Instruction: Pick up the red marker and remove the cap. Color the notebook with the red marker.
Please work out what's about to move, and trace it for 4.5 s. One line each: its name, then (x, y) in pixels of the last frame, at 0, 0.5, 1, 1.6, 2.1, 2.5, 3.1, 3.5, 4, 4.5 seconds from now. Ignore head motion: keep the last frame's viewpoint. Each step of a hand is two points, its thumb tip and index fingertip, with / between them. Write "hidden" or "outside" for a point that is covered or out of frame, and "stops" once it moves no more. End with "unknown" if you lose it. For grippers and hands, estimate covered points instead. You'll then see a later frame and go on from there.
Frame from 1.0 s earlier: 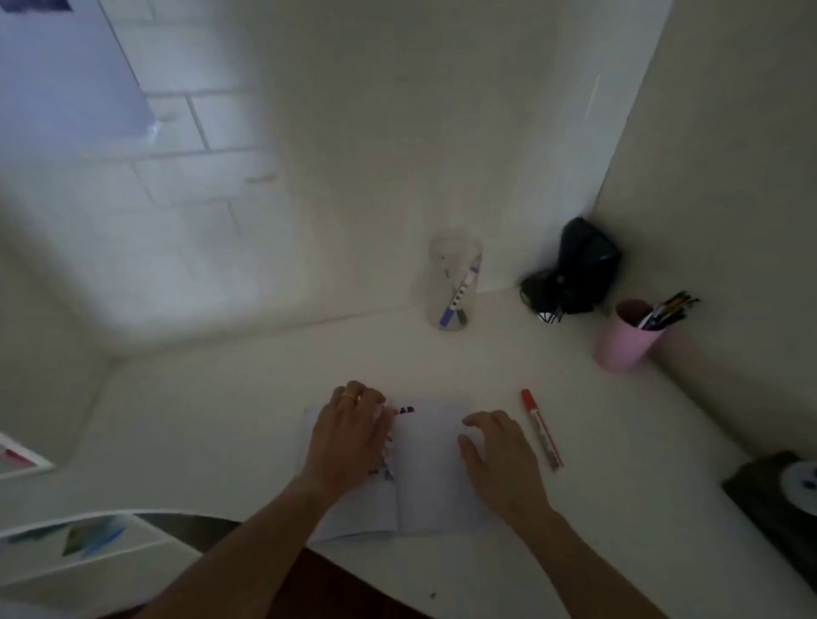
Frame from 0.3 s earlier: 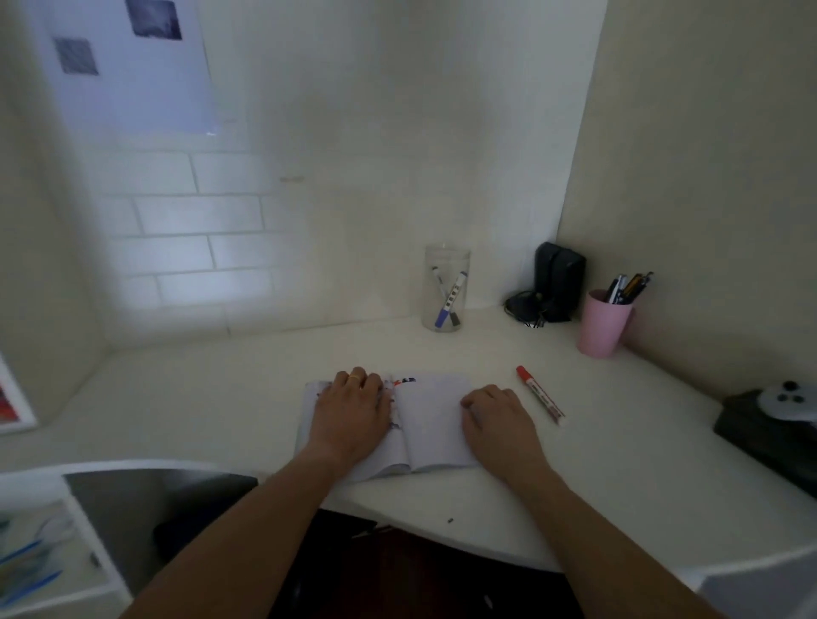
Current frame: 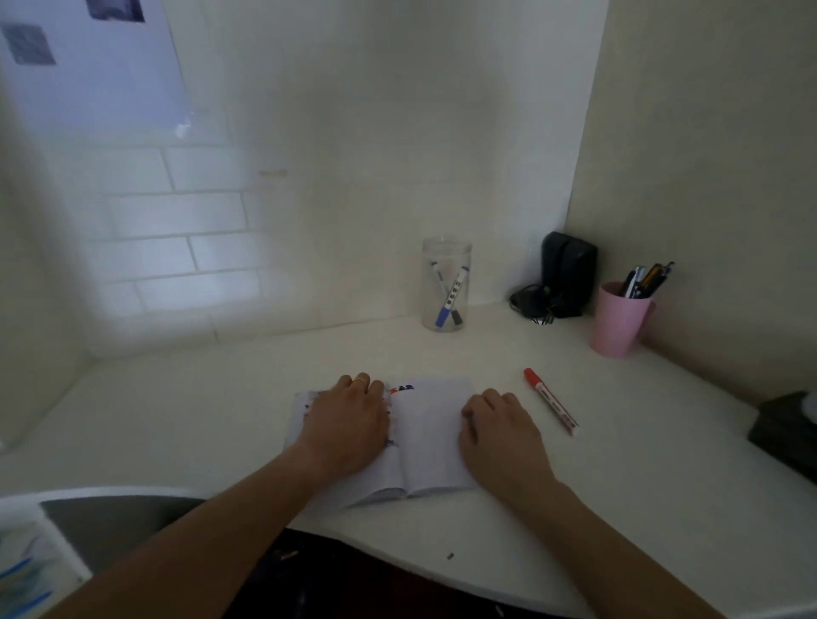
red whiteboard marker: (553, 402) (530, 378) (412, 347) (431, 323) (439, 338) (437, 338) (459, 338) (452, 333) (455, 365) (456, 370)
red marker cap: (532, 378) (529, 375) (399, 339) (401, 342) (406, 348) (407, 351) (374, 331) (389, 353) stops
left hand: (378, 411)/(364, 415) (397, 342)/(375, 351) (387, 333)/(393, 319) (394, 323)/(401, 341) (410, 351)/(415, 335) (406, 342)/(398, 358) (392, 349)/(383, 348) (391, 382)/(393, 366) (390, 384)/(381, 364) (389, 385)/(378, 367)
right hand: (469, 422)/(470, 424) (525, 381)/(530, 363) (408, 343)/(399, 332) (424, 332)/(416, 327) (426, 331)/(417, 338) (428, 329)/(416, 341) (451, 332)/(439, 334) (430, 341)/(427, 337) (430, 373)/(427, 372) (432, 376)/(431, 378)

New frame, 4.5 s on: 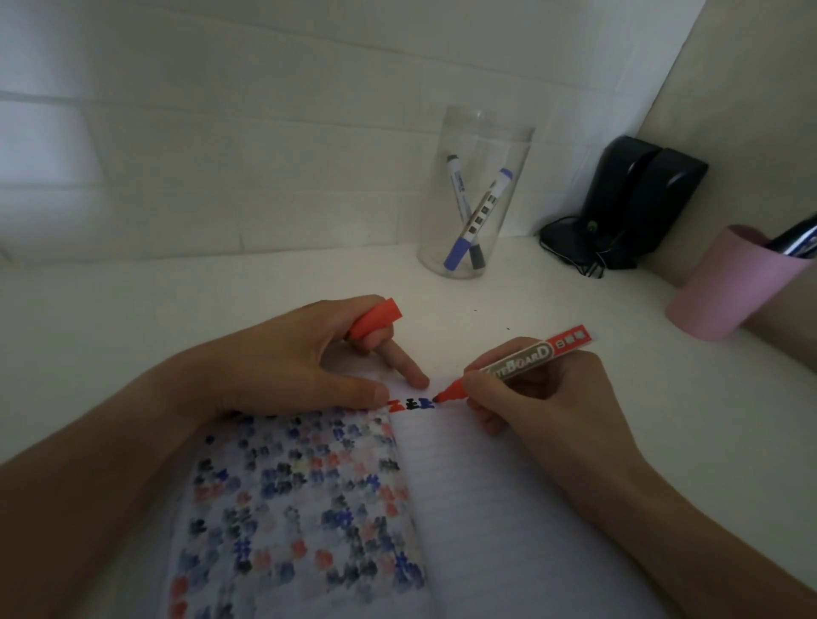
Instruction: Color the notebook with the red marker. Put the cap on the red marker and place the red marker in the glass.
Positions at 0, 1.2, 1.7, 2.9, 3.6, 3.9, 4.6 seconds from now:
red whiteboard marker: (513, 366) (514, 368) (545, 347) (544, 332) (506, 342) (499, 340) (519, 290)
red marker cap: (375, 319) (375, 320) (376, 320) (415, 323) (424, 337) (420, 338) (468, 322)
left hand: (387, 393)/(369, 360) (394, 392)/(380, 361) (390, 392)/(368, 361) (415, 335)/(423, 319) (436, 342)/(433, 327) (438, 326)/(432, 344) (403, 292)/(418, 327)
right hand: (474, 380)/(473, 384) (471, 381)/(470, 386) (501, 349)/(496, 353) (532, 342)/(518, 314) (518, 360)/(499, 329) (507, 361)/(486, 331) (530, 269)/(550, 239)

